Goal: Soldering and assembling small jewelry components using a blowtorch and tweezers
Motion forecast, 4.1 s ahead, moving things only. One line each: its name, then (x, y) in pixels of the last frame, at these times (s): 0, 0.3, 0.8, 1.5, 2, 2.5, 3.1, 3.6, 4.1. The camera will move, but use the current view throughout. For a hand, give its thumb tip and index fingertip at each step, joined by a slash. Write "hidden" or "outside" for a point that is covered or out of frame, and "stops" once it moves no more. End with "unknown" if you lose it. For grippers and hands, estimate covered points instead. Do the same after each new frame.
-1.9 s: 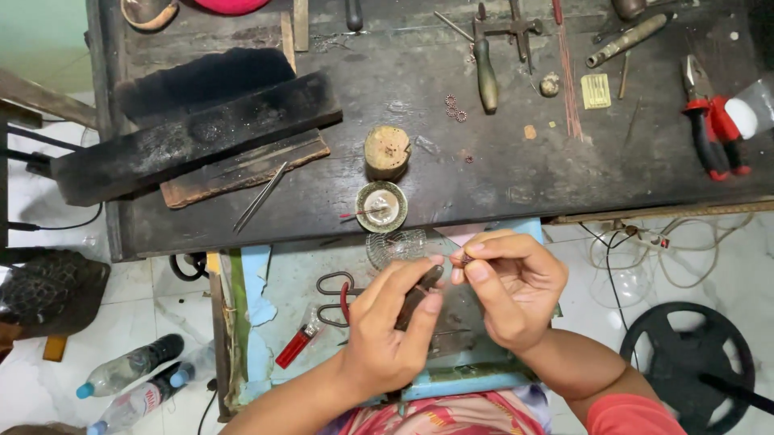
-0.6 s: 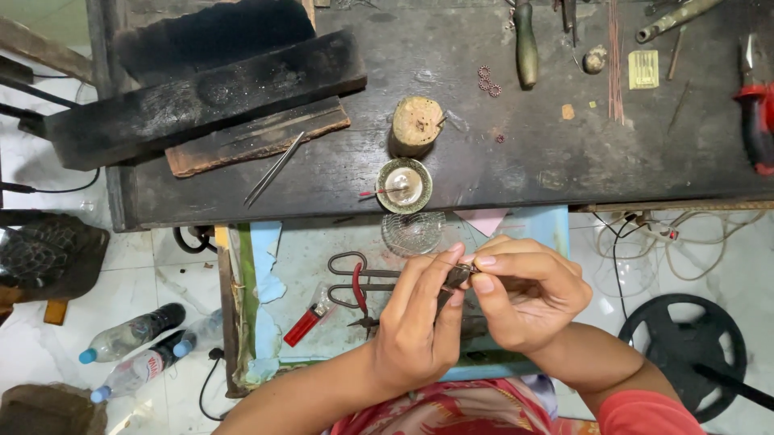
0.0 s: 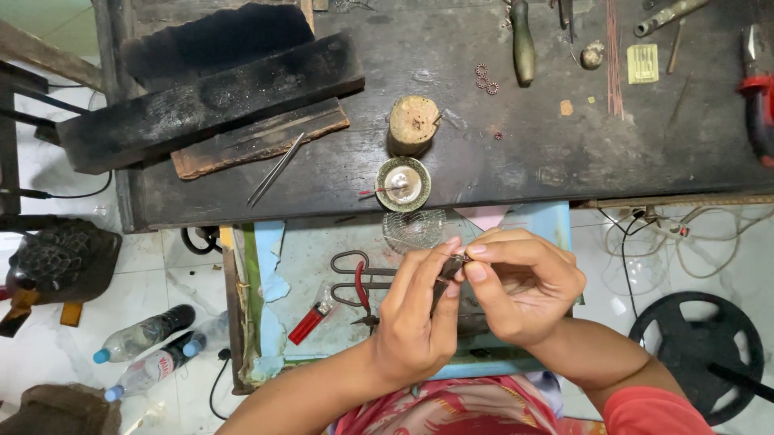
small dark-handled pliers: (444, 278) (445, 279) (448, 288) (433, 271) (408, 260) (402, 249) (415, 275) (418, 299) (415, 331)
thin copper wire: (468, 268) (469, 270) (472, 273) (419, 241) (386, 221) (380, 210) (422, 258) (404, 282) (414, 304)
small copper ring ornament: (466, 257) (467, 258) (472, 273) (458, 252) (438, 200) (445, 191) (438, 192) stops
left hand: (459, 286)/(457, 243) (460, 283)/(459, 243) (460, 293)/(464, 251) (450, 277)/(446, 241) (431, 259)/(423, 246) (428, 240)/(420, 244) (447, 262)/(430, 272) (438, 295)/(435, 289) (422, 322)/(423, 326)
right hand: (473, 267)/(479, 254) (473, 267)/(480, 253) (478, 279)/(485, 270) (464, 264)/(467, 244) (444, 213)/(445, 195) (451, 203)/(448, 190) (426, 272)/(439, 252) (439, 304)/(448, 287) (431, 344)/(440, 321)

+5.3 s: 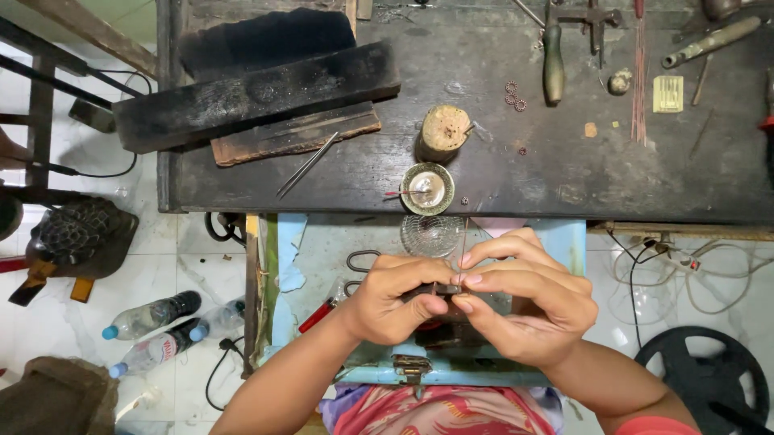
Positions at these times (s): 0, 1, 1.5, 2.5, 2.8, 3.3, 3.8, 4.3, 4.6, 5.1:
small dark-handled pliers: (426, 292) (424, 307) (426, 308) (485, 308) stops
loop-handled metal shears: (362, 268) (362, 268) (362, 268) (362, 268) (362, 268) (406, 281) (406, 281) (415, 285) (482, 264) (489, 263)
red-handled nippers: (390, 267) (390, 267) (390, 267) (390, 267) (390, 267) (400, 322) (391, 320) (364, 290) stops
thin copper wire: (463, 251) (450, 271) (450, 273) (484, 215) (497, 222) (494, 228) (499, 226) (503, 218) (505, 213) (508, 204)
left hand: (448, 305)/(456, 285) (445, 319)/(444, 306) (446, 318)/(447, 308) (370, 305)/(368, 276) (373, 295)/(384, 264) (374, 305)/(372, 300) (370, 288)/(368, 277) (364, 307)/(359, 289) (449, 308)/(451, 293) (458, 310)/(460, 294)
right hand: (457, 296)/(471, 283) (444, 316)/(456, 305) (445, 320)/(457, 305) (507, 228)/(519, 203) (511, 221)/(524, 204) (509, 219)/(519, 207) (516, 225)/(531, 209) (547, 208)/(571, 187) (545, 220)/(566, 199) (534, 224)/(555, 207)

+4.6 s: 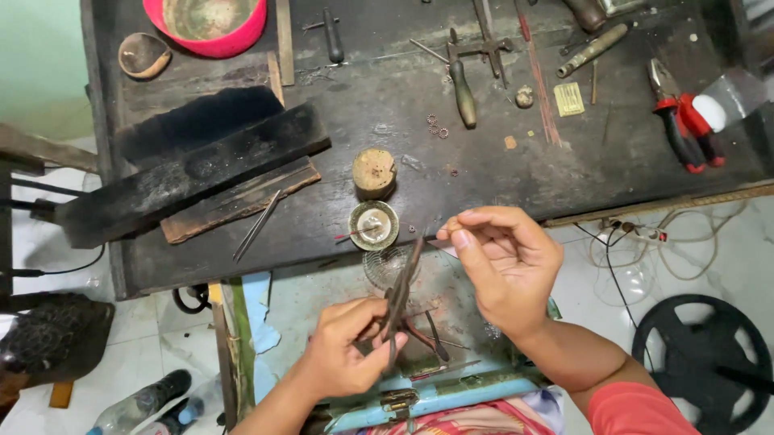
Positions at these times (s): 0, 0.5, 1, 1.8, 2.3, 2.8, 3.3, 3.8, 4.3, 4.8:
loop-handled metal shears: (398, 296) (411, 291) (410, 292) (409, 289) (413, 290) (400, 329) (377, 327) (377, 329) (375, 330) hidden
thin copper wire: (425, 239) (424, 231) (421, 233) (418, 231) (414, 215) (421, 168) (416, 237) (409, 253) (403, 268) (399, 272)
left hand: (396, 339)/(395, 324) (407, 338)/(405, 323) (407, 333)/(409, 316) (408, 331)/(410, 315) (407, 331)/(413, 321) (370, 358)/(351, 352) (344, 358)/(338, 341) (345, 359)/(339, 345) (371, 320)/(377, 307) (391, 279)/(397, 273)
right hand: (459, 240)/(470, 219) (452, 245)/(464, 227) (448, 244)/(461, 228) (446, 242)/(461, 225) (449, 229)/(480, 193) (446, 175)/(445, 161) (423, 247)/(435, 219) (423, 268)/(442, 227) (411, 276)/(424, 259) (400, 280)/(407, 277)

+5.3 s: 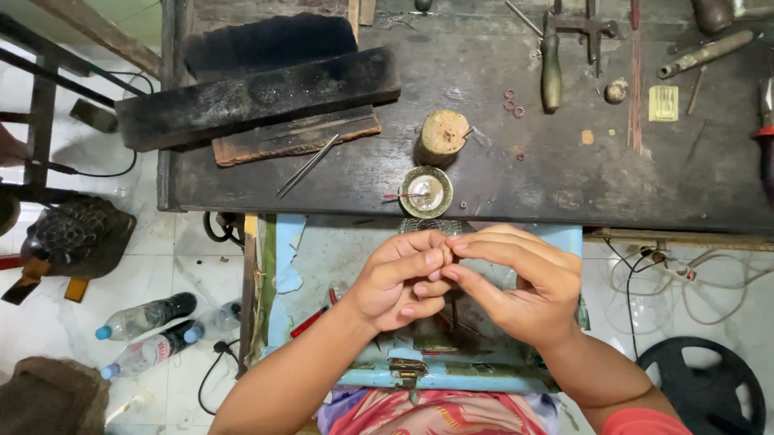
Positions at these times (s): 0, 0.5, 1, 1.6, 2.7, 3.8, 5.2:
small copper ring ornament: (462, 204) (462, 204) (462, 204) (462, 204) (462, 204) (462, 204) (450, 258)
left hand: (437, 248)/(446, 254) (436, 249)/(445, 254) (436, 254)/(445, 256) (435, 258)/(444, 259) (435, 259)/(442, 259) (433, 236)/(437, 235) (435, 264)/(440, 267)
right hand: (446, 260)/(456, 253) (444, 262)/(455, 255) (444, 264)/(452, 258) (442, 266)/(447, 266) (443, 267)/(448, 260) (475, 213)/(467, 196) (453, 261)/(458, 254)

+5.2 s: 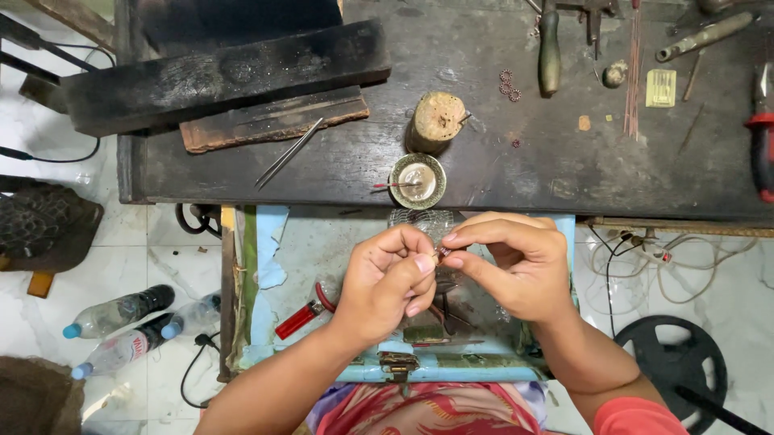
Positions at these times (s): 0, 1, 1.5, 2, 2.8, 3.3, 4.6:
thin copper wire: (438, 251) (435, 252) (437, 256) (439, 264) (444, 272) (449, 273) hidden
small copper ring ornament: (441, 250) (438, 254) (439, 257) (441, 267) (446, 275) (454, 274) (456, 269)
left hand: (428, 258)/(432, 261) (426, 255)/(429, 257) (429, 259)/(429, 263) (431, 266)/(432, 268) (435, 271)/(434, 273) (445, 279)/(443, 274) (450, 270)/(446, 264)
right hand: (447, 256)/(452, 248) (443, 253)/(446, 251) (445, 258)/(451, 259) (455, 264)/(458, 272) (459, 262)/(463, 284) (462, 263)/(466, 276) (462, 269)/(463, 267)

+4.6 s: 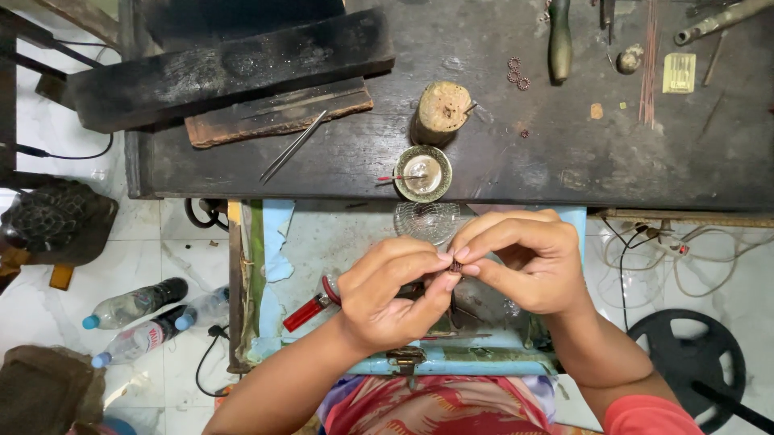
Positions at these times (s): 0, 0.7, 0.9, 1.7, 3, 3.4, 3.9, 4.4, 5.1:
small copper ring ornament: (456, 266) (457, 270) (457, 271) (458, 269) (458, 268) (457, 266) (453, 260) (466, 229) (525, 201)
left hand: (452, 267)/(447, 260) (453, 273)/(448, 264) (451, 273)/(449, 264) (451, 270)/(448, 263) (450, 267)/(450, 262) (451, 265)/(449, 259) (456, 264)/(450, 249) (443, 260)/(439, 245) (258, 187)/(241, 173)
right hand: (464, 265)/(466, 263) (464, 268)/(467, 266) (466, 266)/(468, 266) (466, 266)/(470, 264) (468, 263)/(470, 263) (467, 261)/(469, 260) (463, 259)/(471, 243) (479, 231)/(479, 219) (536, 184)/(548, 165)

